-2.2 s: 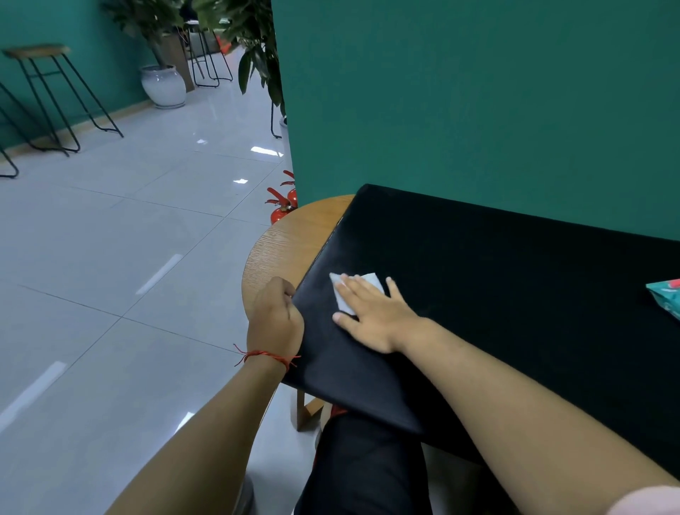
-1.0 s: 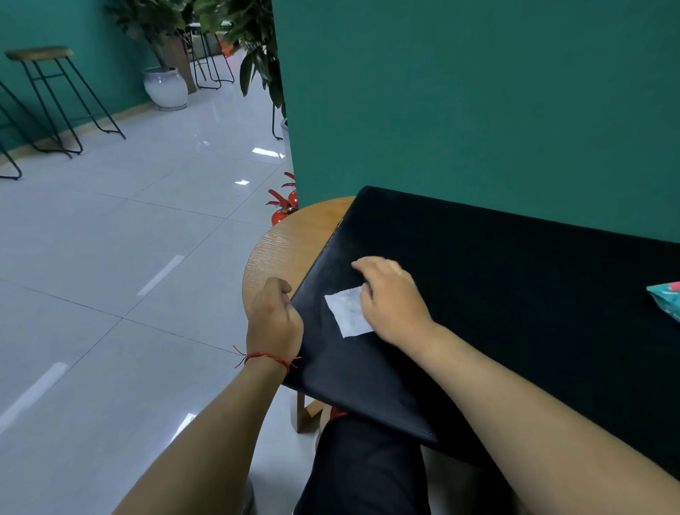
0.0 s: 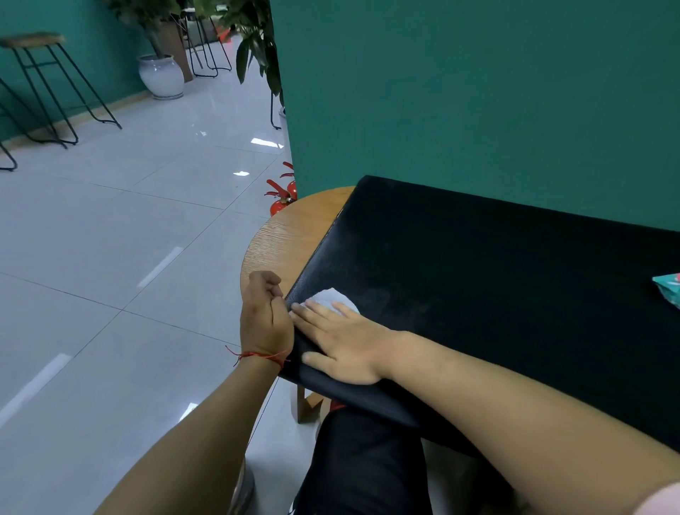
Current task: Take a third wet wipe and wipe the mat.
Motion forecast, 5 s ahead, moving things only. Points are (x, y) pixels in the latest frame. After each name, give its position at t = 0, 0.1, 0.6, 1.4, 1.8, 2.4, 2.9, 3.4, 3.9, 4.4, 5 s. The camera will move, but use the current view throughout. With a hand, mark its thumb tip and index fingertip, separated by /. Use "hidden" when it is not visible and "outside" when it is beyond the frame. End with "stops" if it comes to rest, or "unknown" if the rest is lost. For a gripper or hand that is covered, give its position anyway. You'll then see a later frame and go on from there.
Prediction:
white wet wipe: (330, 302) (345, 303) (389, 292) (443, 300) (409, 366) (364, 369) (303, 336) (386, 323) (306, 339) (311, 355) (309, 354)
left hand: (272, 300)/(280, 285) (273, 299)/(281, 284) (277, 295)/(284, 282) (279, 292)/(286, 284) (296, 298)/(299, 305) (233, 315)/(247, 296) (222, 316)/(258, 306) (232, 311)/(262, 301) (236, 313)/(263, 300) (238, 312)/(263, 300) (244, 313)/(264, 301)
right hand: (305, 350)/(294, 308) (321, 350)/(310, 310) (343, 331)/(353, 286) (391, 331)/(405, 288) (376, 441)/(370, 366) (317, 454)/(320, 371) (256, 403)/(261, 340) (330, 362)/(350, 309) (254, 413)/(267, 341) (322, 338)/(310, 327) (312, 384)/(308, 389)

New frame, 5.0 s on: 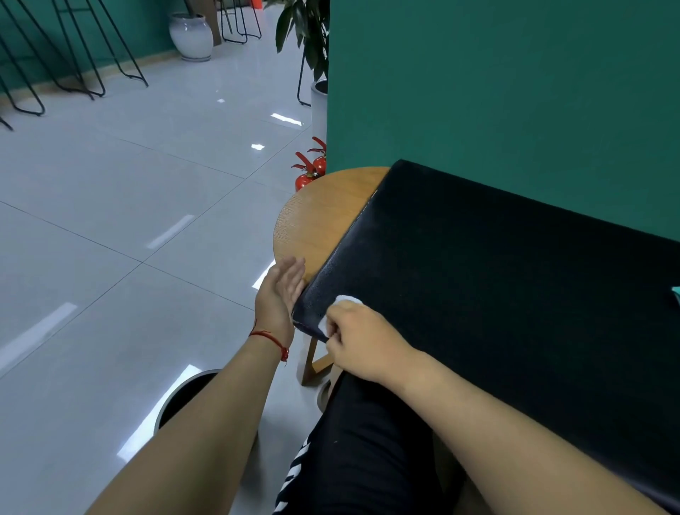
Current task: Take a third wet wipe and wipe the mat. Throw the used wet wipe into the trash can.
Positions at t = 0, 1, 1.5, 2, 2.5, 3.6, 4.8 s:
white wet wipe: (340, 309) (411, 292) (375, 263) (467, 308) (563, 321) (567, 296) (180, 391)
left hand: (281, 267)/(298, 260) (293, 267)/(305, 258) (306, 266)/(312, 258) (332, 281)/(331, 272) (467, 339)/(453, 299) (552, 301)/(571, 283) (176, 397)/(179, 384)
right hand: (340, 336)/(337, 339) (405, 321)/(406, 326) (366, 292)/(363, 299) (451, 339)/(449, 341) (538, 329)/(535, 334) (564, 303)/(577, 300) (198, 393)/(191, 380)

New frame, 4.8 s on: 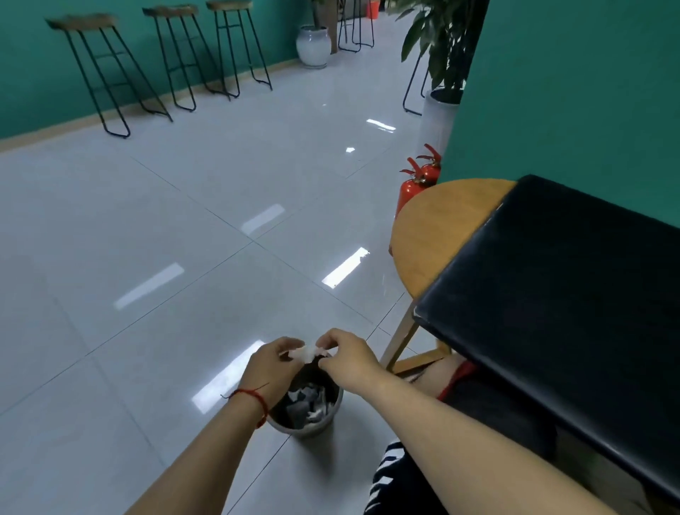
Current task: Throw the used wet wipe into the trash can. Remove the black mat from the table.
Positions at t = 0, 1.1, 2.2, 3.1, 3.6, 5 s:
teal and pink wet wipe pack: outside outside outside (462, 216) (466, 223) (466, 223)
left hand: (304, 358)/(307, 347) outside outside (449, 208)/(442, 201) (536, 243)/(534, 231) outside
right hand: (321, 359)/(316, 347) outside outside (462, 220)/(469, 209) (563, 255)/(572, 235) unknown

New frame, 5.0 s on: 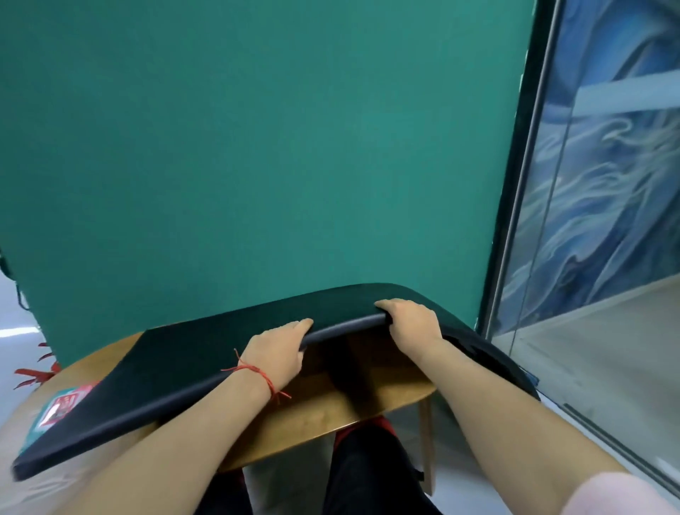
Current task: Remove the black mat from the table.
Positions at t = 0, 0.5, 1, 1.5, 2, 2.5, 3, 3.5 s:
black mat: (340, 306) (452, 248) (639, 234) (600, 309) (547, 381) (591, 412) (665, 394) outside
left hand: (305, 343)/(313, 318) (398, 270)/(411, 245) (548, 268)/(571, 239) (521, 320)/(548, 300) (456, 353)/(476, 334) (476, 341)/(489, 341) (533, 369)/(565, 358) (528, 416)/(540, 408)
right hand: (397, 318)/(376, 300) (509, 249)/(496, 238) outside (648, 323)/(628, 315) (573, 407)/(562, 374) (650, 447)/(635, 432) outside outside

